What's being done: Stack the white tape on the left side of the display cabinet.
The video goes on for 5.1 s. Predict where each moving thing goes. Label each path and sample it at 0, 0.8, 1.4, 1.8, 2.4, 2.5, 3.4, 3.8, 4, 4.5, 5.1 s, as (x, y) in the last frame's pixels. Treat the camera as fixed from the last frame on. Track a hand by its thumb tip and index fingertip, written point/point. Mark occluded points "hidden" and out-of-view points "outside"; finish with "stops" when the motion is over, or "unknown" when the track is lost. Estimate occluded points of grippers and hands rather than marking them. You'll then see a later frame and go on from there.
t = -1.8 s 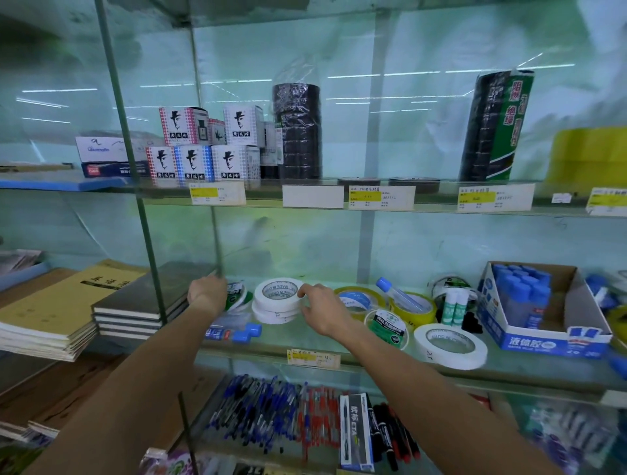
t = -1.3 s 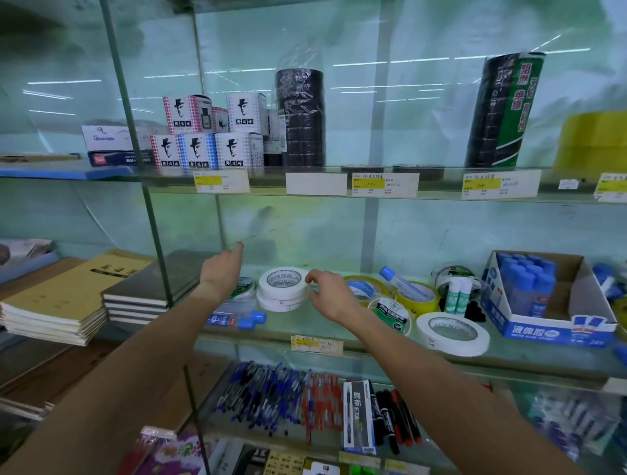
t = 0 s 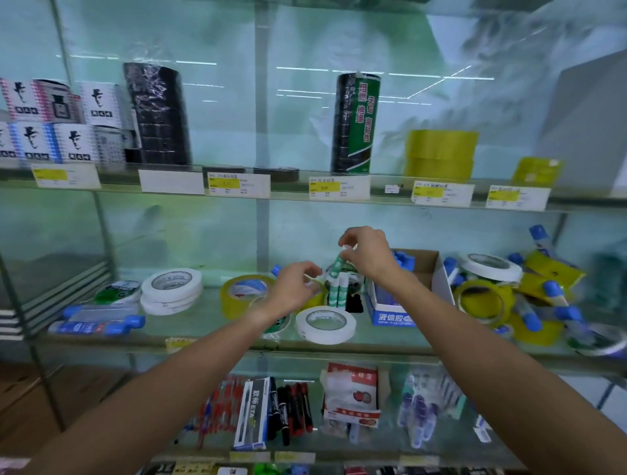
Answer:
blue-capped liquid glue bottle: (98, 311) (98, 311) (98, 311) (98, 311) (98, 311) (98, 311) (107, 310) (111, 309) (112, 308) (132, 282) (233, 252)
green and white glue stick: (337, 265) (351, 295) stops
left hand: (317, 285)/(320, 273) (317, 291)/(336, 279) (317, 292)/(337, 278) (293, 281)/(303, 269) (130, 289)/(137, 282) (124, 298)/(130, 292) (119, 309)/(129, 303) (120, 316)/(131, 307) (109, 316)/(126, 312) (120, 289)/(139, 275) (219, 253)/(215, 240)
right hand: (346, 251)/(341, 247) (362, 271)/(353, 264) (361, 272)/(355, 267) (340, 268)/(335, 259) (270, 283)/(262, 277) (269, 285)/(260, 281) (269, 293)/(259, 292) (267, 293)/(258, 290) (267, 295)/(258, 292) (267, 292)/(258, 292) (264, 261)/(262, 267)

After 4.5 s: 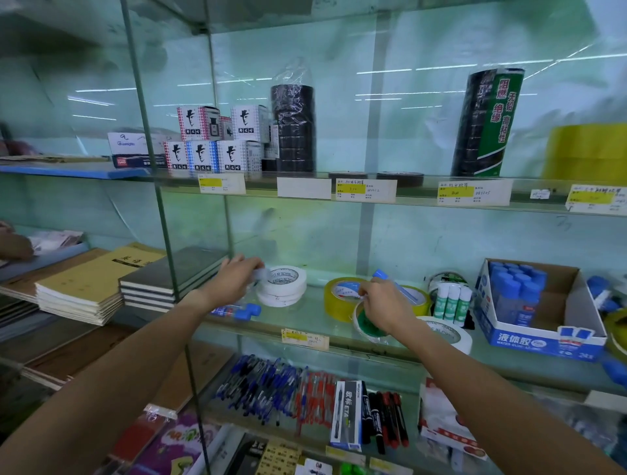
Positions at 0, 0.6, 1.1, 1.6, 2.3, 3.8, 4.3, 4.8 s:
blue-capped liquid glue bottle: (255, 275) (349, 254) (485, 255) (583, 281) (543, 295) stops
left hand: (245, 280)/(259, 269) (334, 255)/(331, 242) (459, 277)/(453, 265) (518, 303)/(520, 274) (507, 307)/(514, 273) (497, 309)/(507, 271) (434, 288)/(443, 271) (296, 288)/(308, 292)
right hand: (373, 296)/(363, 295) (375, 265)/(371, 271) (492, 237)/(495, 243) (589, 252)/(588, 246) (541, 288)/(548, 276) (543, 312)/(545, 303) (504, 265)/(488, 237) (393, 286)/(379, 278)

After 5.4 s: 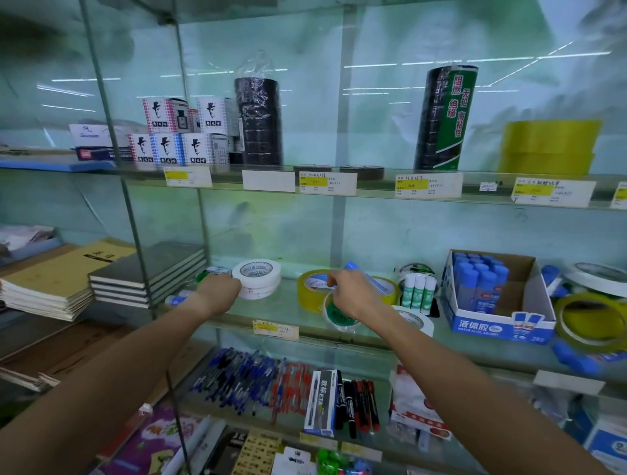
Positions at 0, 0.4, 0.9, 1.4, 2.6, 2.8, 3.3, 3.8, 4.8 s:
blue-capped liquid glue bottle: (188, 293) (243, 258) (318, 272) (412, 266) (498, 291) (504, 292) stops
left hand: (225, 295)/(230, 294) (242, 244)/(250, 235) (305, 245)/(323, 237) (414, 264)/(414, 262) (471, 284)/(481, 266) (472, 285)/(480, 265) (460, 267)/(459, 273) (450, 272)/(447, 285) (364, 280)/(374, 282)
right hand: (344, 293)/(331, 287) (340, 278)/(326, 273) (319, 268)/(313, 268) (409, 262)/(410, 261) (494, 292)/(500, 287) (495, 296)/(505, 291) (510, 257)/(488, 276) (489, 266)/(473, 279) (443, 234)/(449, 241)

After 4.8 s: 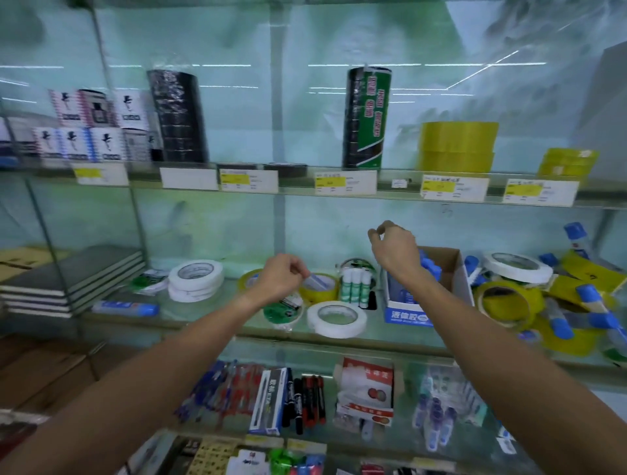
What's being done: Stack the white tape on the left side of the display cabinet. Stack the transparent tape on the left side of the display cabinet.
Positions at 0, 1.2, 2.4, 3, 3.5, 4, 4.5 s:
blue-capped liquid glue bottle: (125, 309) (203, 275) (441, 261) (433, 260) stops
left hand: (299, 277)/(308, 279) (206, 265)/(208, 253) (384, 274)/(387, 262) (394, 283)/(402, 257) (392, 285)/(401, 258) (321, 274)/(322, 260) (263, 288)/(265, 277)
right hand: (373, 230)/(380, 236) (284, 267)/(281, 271) (435, 215)/(435, 220) (432, 252)/(433, 249) (430, 250)/(431, 247) (401, 228)/(395, 224) (328, 278)/(320, 279)

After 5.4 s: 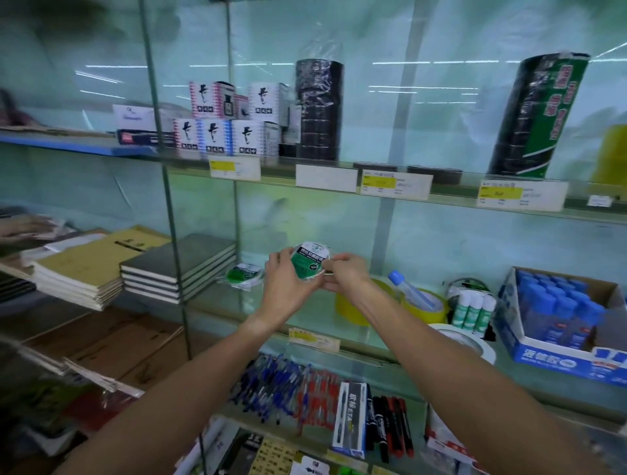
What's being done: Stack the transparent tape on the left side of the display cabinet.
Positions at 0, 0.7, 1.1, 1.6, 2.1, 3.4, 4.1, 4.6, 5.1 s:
wrapped white tape roll with green label: (311, 261) (246, 257) (249, 265) (248, 272) stops
wrapped white tape roll with green label: (468, 292) (468, 292) (468, 292) (468, 292) (461, 289) (423, 250) (330, 252) (256, 257) (253, 261)
left hand: (324, 276)/(292, 250) (262, 266)/(230, 254) (262, 273)/(232, 264) (283, 253)/(278, 243) (439, 290)/(442, 277) (404, 250)/(384, 236) (342, 266)/(309, 241) (268, 265)/(240, 259) (266, 269)/(239, 267)
right hand: (324, 266)/(332, 261) (297, 259)/(295, 263) (313, 266)/(310, 268) (392, 260)/(386, 260) (461, 277)/(458, 271) (436, 257)/(438, 255) (347, 261)/(347, 263) (380, 261)/(372, 265) (466, 271)/(457, 262)

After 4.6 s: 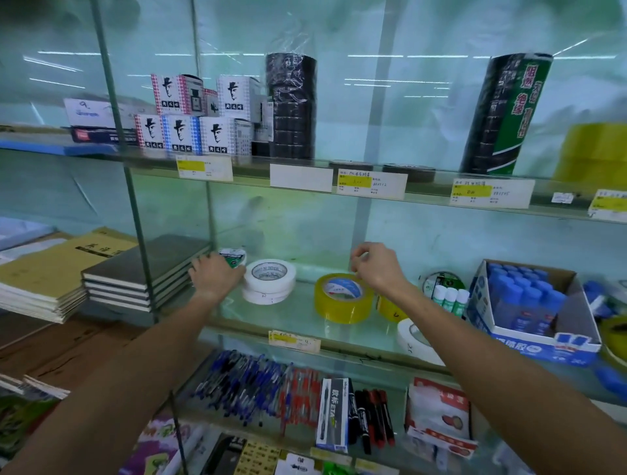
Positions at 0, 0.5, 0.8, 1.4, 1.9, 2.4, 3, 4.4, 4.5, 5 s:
blue-capped liquid glue bottle: (390, 287) (390, 287) (390, 287) (390, 287) (390, 287) (390, 287) (390, 287) (389, 268) (392, 262) (455, 277)
wrapped white tape roll with green label: (231, 259) (228, 263) (219, 269) stops
wrapped white tape roll with green label: (443, 284) (443, 284) (438, 285) (443, 268) (405, 255) (343, 249) (260, 246) (221, 262) stops
left hand: (245, 266)/(214, 261) (243, 270)/(214, 269) (249, 249)/(243, 241) (365, 261)/(371, 264) (362, 246)/(374, 247) (358, 264)/(321, 231) (275, 252)/(242, 232) (316, 251)/(320, 247) (346, 247)/(350, 243) (451, 246)/(462, 240)
right hand: (357, 259)/(350, 263) (440, 266)/(432, 257) (446, 275)/(438, 266) (455, 259)/(448, 242) (419, 246)/(419, 243) (359, 254)/(360, 253) (298, 251)/(294, 253) (386, 264)/(386, 257) (388, 253)/(389, 250) (466, 261)/(464, 250)

